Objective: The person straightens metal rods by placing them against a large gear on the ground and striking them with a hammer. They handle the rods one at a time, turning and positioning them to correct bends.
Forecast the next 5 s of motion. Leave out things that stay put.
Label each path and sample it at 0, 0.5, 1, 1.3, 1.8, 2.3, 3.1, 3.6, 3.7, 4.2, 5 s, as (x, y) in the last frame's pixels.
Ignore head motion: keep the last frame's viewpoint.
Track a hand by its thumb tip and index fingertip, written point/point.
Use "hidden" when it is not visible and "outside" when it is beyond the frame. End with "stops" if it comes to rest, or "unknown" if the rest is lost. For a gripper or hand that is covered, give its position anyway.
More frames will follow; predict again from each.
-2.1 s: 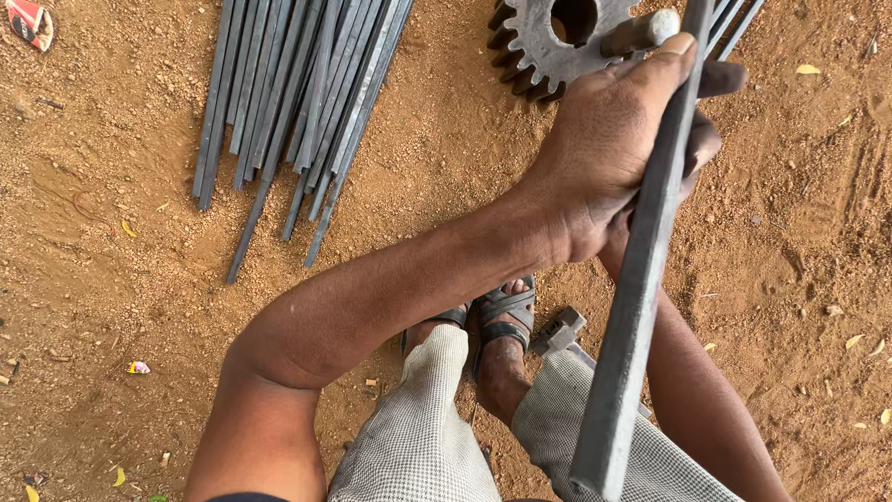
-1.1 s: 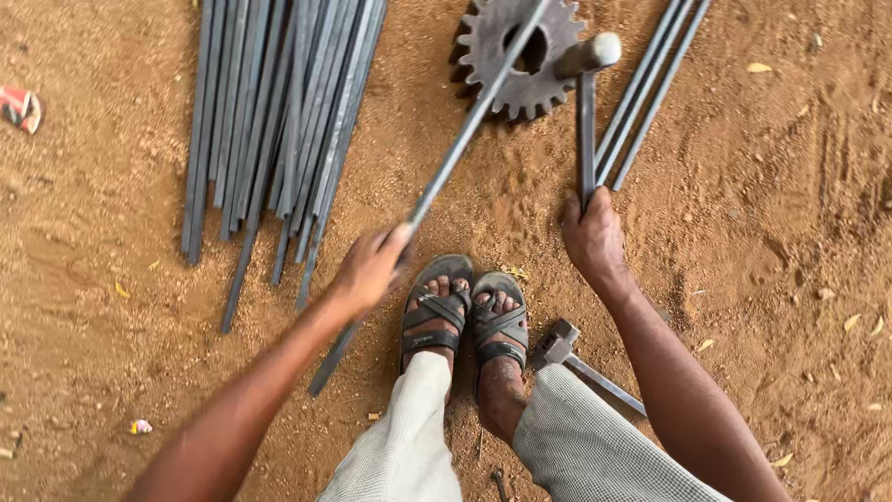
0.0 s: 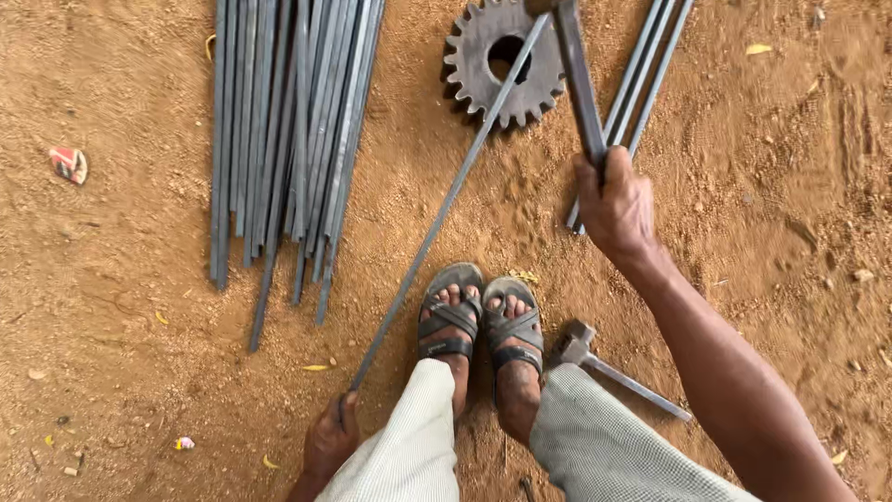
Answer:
square steel rod: (446, 206) (442, 221) (492, 121) (512, 107) (581, 118) (606, 150) (470, 147) (456, 224) (456, 223) (461, 209) (456, 214)
round-headed hammer with metal handle: (578, 77) (579, 95) (572, 124) (571, 122) (563, 67) (569, 64) (572, 123) (564, 99) (570, 88) (656, 58) (576, 92)
left hand: (351, 400)/(350, 403) (351, 408)/(350, 413) (429, 247)/(431, 254) (475, 182)/(496, 201) (554, 70)/(612, 64) (572, 54)/(635, 78) (394, 362)/(387, 335) (365, 398)/(359, 390) (363, 407)/(357, 399) (369, 410)/(363, 407) (371, 385)/(365, 392)
right hand: (590, 166)/(598, 180) (581, 172)/(590, 189) (571, 186)/(573, 201) (571, 187)/(574, 200) (573, 203)/(577, 202) (567, 195)/(588, 175) (569, 195)/(577, 210) (564, 177)/(571, 193) (568, 177)/(574, 194) (589, 133)/(594, 148) (581, 172)/(588, 186)

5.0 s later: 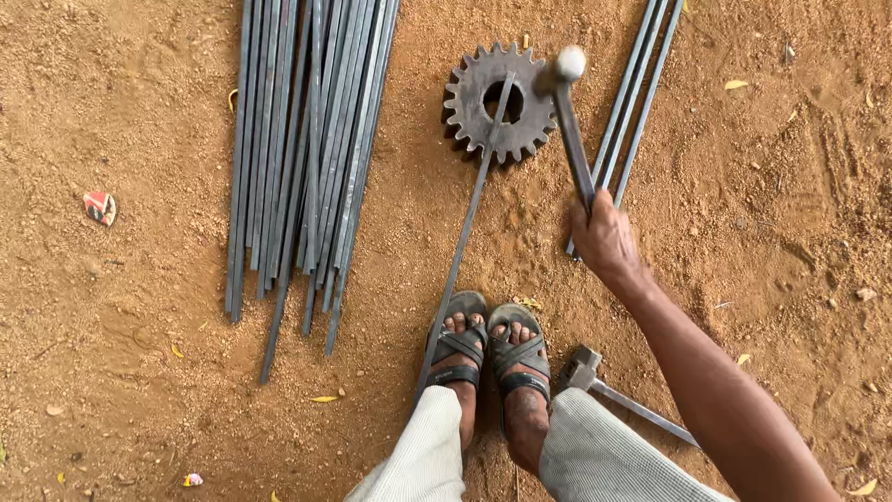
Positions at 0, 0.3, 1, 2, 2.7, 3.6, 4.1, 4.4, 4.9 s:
square steel rod: (461, 244) (474, 202) (513, 236) (592, 254) (599, 252) (580, 266) (564, 283) (594, 281) (563, 296)
round-headed hammer with metal handle: (570, 128) (572, 149) (582, 144) (577, 117) (578, 116) (582, 108) (582, 98) (583, 99) (573, 98)
left hand: (381, 417)/(374, 425) (402, 396)/(397, 412) (503, 202)/(537, 218) (548, 171)/(599, 220) (549, 190)/(609, 214) (524, 178)/(588, 215) (510, 186)/(578, 214) (550, 169)/(583, 141) (513, 164)/(566, 197)
right hand: (580, 201)/(587, 214) (574, 217)/(581, 228) (583, 215)/(589, 225) (603, 223)/(618, 221) (607, 214)/(619, 215) (579, 218)/(593, 220) (587, 217)/(601, 221) stops

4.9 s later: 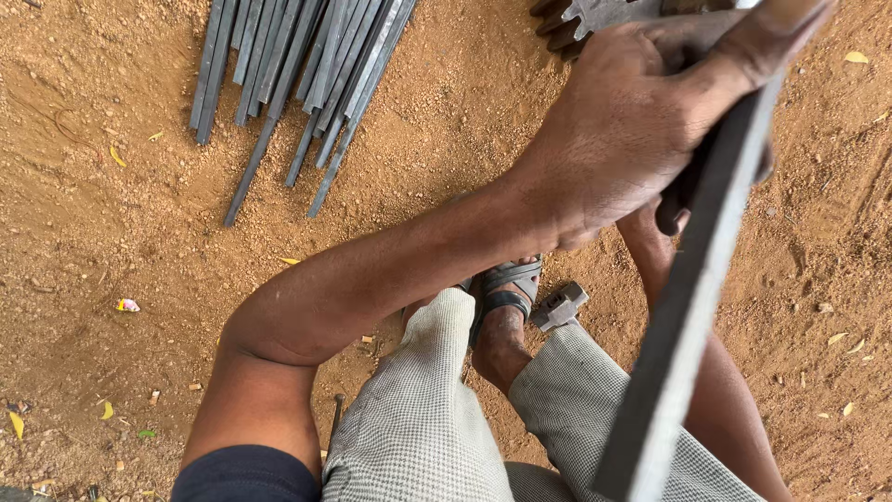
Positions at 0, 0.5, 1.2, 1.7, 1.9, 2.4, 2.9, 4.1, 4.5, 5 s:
square steel rod: (707, 251) (582, 28) (745, 19) outside outside outside outside outside outside (611, 5)
round-headed hammer with metal handle: (690, 6) (660, 72) (657, 76) (633, 149) (632, 152) hidden hidden hidden (643, 164) (666, 72)
left hand: (789, 41)/(755, 126) (476, 147)/(477, 149) (685, 80)/(701, 104) outside outside outside outside outside outside (550, 90)/(547, 117)
right hand: (639, 155)/(645, 167) (621, 158)/(624, 174) (617, 157)/(613, 168) (615, 157)/(623, 170) (616, 158)/(625, 171) (620, 172)/(627, 172) (620, 169)/(632, 167) (623, 152)/(626, 166) (628, 161)/(638, 165) (623, 157)/(628, 170)

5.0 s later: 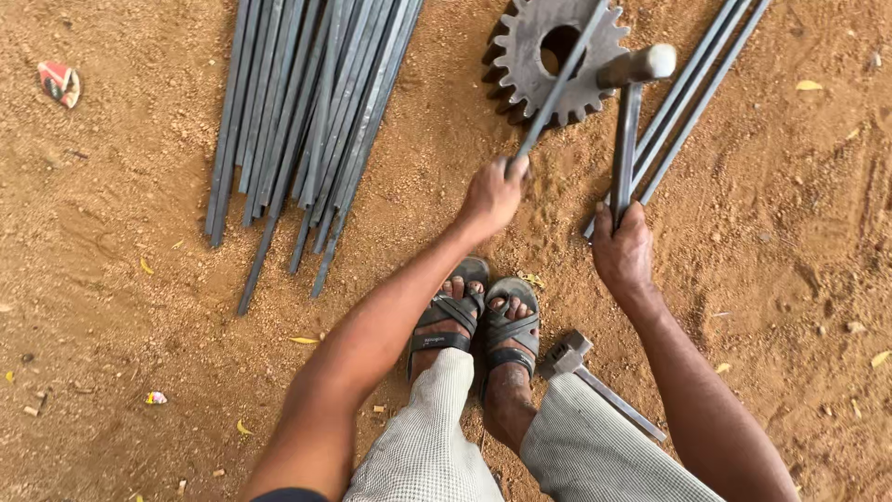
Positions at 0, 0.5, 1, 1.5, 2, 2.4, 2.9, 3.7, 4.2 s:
square steel rod: (560, 84) (563, 64) (561, 67) (563, 59) (594, 71) (739, 21) (783, 17) (741, 19) (531, 102)
round-headed hammer with metal handle: (627, 128) (609, 112) (622, 90) (616, 99) (616, 125) (618, 198) (622, 202) (622, 180) (621, 119)
left hand: (520, 160)/(524, 182) (522, 114)/(534, 148) (524, 110)/(539, 140) (523, 107)/(536, 138) (581, 125)/(578, 131) outside/(744, 6) outside/(767, 31) outside (500, 143)/(510, 173)
right hand: (604, 208)/(612, 218) (594, 205)/(599, 218) (602, 174)/(606, 189) (596, 185)/(602, 200) (600, 207)/(605, 216) (603, 204)/(615, 216) stops

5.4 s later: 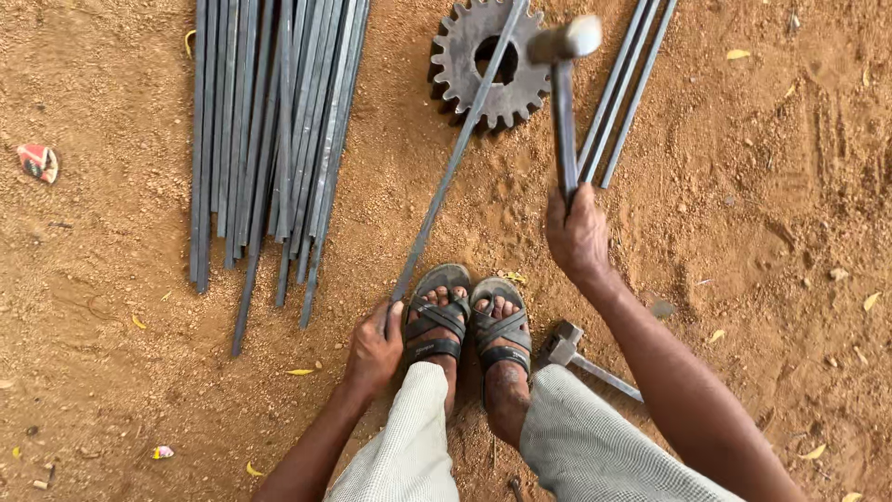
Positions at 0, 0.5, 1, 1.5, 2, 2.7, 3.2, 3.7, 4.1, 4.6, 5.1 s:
square steel rod: (457, 153) (519, 196) (560, 225) (588, 238) (606, 236) (586, 229) (503, 201) (472, 152) (470, 166) (476, 152) (494, 136)
round-headed hammer with metal handle: (563, 105) (562, 125) (556, 94) (562, 92) (560, 95) (569, 87) (575, 119) (566, 113) (657, 97) (576, 111) (567, 110)
left hand: (396, 312)/(398, 319) (490, 239)/(535, 237) (505, 190)/(595, 218) (537, 207)/(609, 192) (550, 221)/(609, 201) (515, 216)/(580, 174) (505, 223)/(534, 234) (427, 294)/(428, 284) (419, 297)/(432, 329) (426, 287)/(435, 309) (487, 176)/(492, 200)
right hand: (556, 189)/(564, 200) (558, 201)/(567, 212) (602, 211)/(603, 209) (558, 208)/(568, 209) (592, 219)/(600, 216) (558, 220)/(573, 217) (557, 209)/(576, 207) (568, 196)/(576, 207) (595, 154)/(598, 165) (565, 190)/(569, 201) (565, 185)/(574, 194)

